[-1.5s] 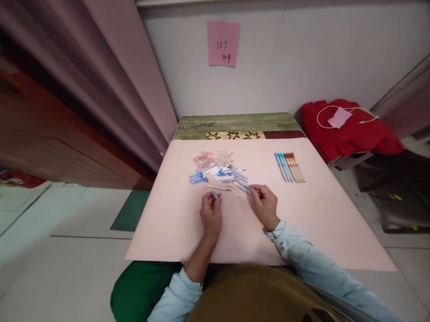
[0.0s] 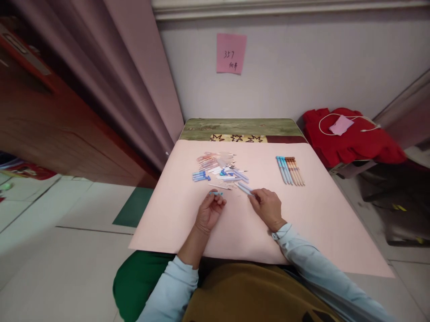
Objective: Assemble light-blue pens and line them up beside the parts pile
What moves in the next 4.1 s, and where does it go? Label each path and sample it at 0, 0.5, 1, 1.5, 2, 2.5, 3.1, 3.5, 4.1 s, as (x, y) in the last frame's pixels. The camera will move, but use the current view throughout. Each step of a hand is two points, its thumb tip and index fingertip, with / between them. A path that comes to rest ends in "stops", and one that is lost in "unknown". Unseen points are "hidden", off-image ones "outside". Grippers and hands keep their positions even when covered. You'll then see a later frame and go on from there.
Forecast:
long light-blue pen barrel with refill: (245, 191) (246, 199) (250, 198) (250, 198) hidden hidden hidden hidden hidden
left hand: (214, 193)/(215, 191) (216, 193)/(219, 193) (215, 192)/(218, 192) (208, 193)/(212, 192) (209, 194)/(212, 191) (208, 192)/(212, 193) (220, 199)/(219, 194) (219, 200)/(220, 196) (219, 200)/(222, 199)
right hand: (251, 195)/(252, 195) (253, 206)/(253, 205) (259, 205)/(260, 203) (256, 202)/(258, 200) (235, 188)/(235, 190) (233, 190)/(234, 192) (231, 197)/(230, 193) (229, 199)/(230, 198) (225, 201)/(228, 202)

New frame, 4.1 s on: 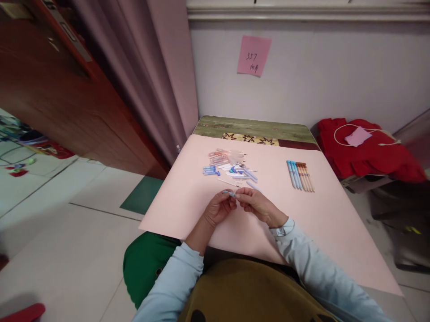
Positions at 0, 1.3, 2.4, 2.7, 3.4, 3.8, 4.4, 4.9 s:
short light-blue pen section with teal end: (230, 193) (227, 187) (227, 188) (223, 185) stops
long light-blue pen barrel with refill: hidden hidden hidden hidden (256, 197) (244, 198) (244, 197) (240, 195)
left hand: (229, 193)/(231, 192) (225, 188)/(227, 187) (227, 188)/(229, 189) (221, 186)/(224, 186) (222, 185)/(224, 185) (225, 187)/(228, 187) stops
right hand: (236, 193)/(238, 196) (234, 190)/(235, 190) (228, 190)/(232, 188) (244, 187)/(244, 190) (262, 202)/(263, 201) (248, 202)/(248, 201) (247, 202)/(249, 200) (244, 199)/(245, 197)

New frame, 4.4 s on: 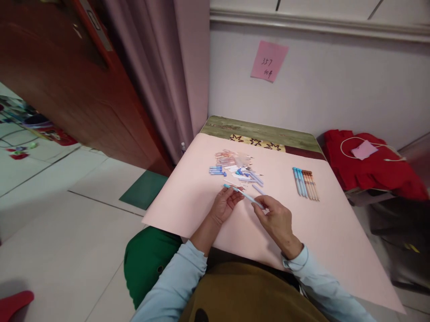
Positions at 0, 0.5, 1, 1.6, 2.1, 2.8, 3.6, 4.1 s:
long light-blue pen barrel with refill: (252, 199) (248, 198) (245, 196) (246, 198) (252, 204) (262, 214) hidden hidden
left hand: (233, 188)/(235, 188) (236, 190)/(237, 190) (238, 190)/(238, 190) (239, 191)/(239, 191) (238, 189)/(237, 188) (225, 182)/(227, 184) (232, 186)/(234, 189) (236, 189)/(236, 194)
right hand: (256, 204)/(257, 203) (253, 202)/(253, 200) (252, 200)/(252, 200) (253, 202)/(252, 206) (244, 195)/(245, 193) (231, 225)/(231, 224) (248, 193)/(248, 189) (242, 193)/(240, 194)

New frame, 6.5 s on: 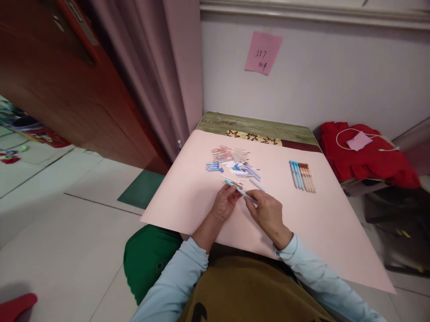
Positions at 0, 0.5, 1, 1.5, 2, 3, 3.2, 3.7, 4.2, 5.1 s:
long light-blue pen barrel with refill: (246, 195) (241, 192) (245, 196) (242, 194) (244, 196) (243, 194) (243, 195) (250, 199) (258, 199) (254, 197)
right hand: (248, 197)/(247, 195) (245, 193)/(242, 200) (245, 200)/(249, 204) (245, 197)/(243, 202) (250, 194)/(244, 203) (246, 198)/(247, 206) (249, 197)/(245, 208) (257, 199)/(259, 210) (267, 201)/(267, 211) (257, 199)/(257, 197)

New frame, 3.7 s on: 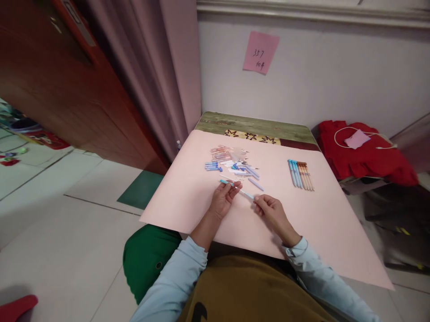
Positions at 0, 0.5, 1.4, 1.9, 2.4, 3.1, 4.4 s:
short light-blue pen section with teal end: (225, 182) (223, 182) (225, 182) (221, 182) (228, 184) (236, 182) (233, 187)
long light-blue pen barrel with refill: (248, 198) (257, 198) (253, 196) (261, 197) hidden hidden hidden
left hand: (232, 184)/(232, 183) (228, 182)/(229, 182) (229, 182)/(229, 182) (226, 182)/(227, 181) (237, 188)/(234, 184) (242, 187)/(232, 173) (236, 188)/(231, 185)
right hand: (256, 198)/(257, 208) (265, 199)/(266, 209) (255, 198)/(256, 196) (261, 196)/(261, 199) (244, 186)/(238, 192) (240, 188)/(238, 192) (246, 187)/(245, 185)

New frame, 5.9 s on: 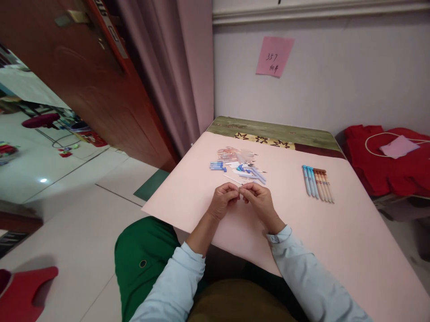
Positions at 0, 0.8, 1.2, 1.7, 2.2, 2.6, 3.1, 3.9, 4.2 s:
short light-blue pen section with teal end: hidden (225, 190) (227, 186) (227, 186) (232, 184) (240, 185) (242, 186) (242, 185) (228, 181)
left hand: (238, 192)/(237, 193) (226, 181)/(229, 181) (228, 180)/(229, 179) (226, 179)/(228, 176) (235, 184)/(233, 183) (241, 188)/(239, 183) (243, 189)/(243, 185) (242, 188)/(241, 184) (230, 182)/(227, 179)
right hand: (241, 190)/(241, 191) (256, 183)/(254, 179) (250, 181)/(247, 181) (248, 180)/(247, 181) (250, 180)/(253, 180) (248, 184)/(250, 182) (247, 186)/(248, 185) (251, 184)/(249, 182) (256, 199)/(265, 201)

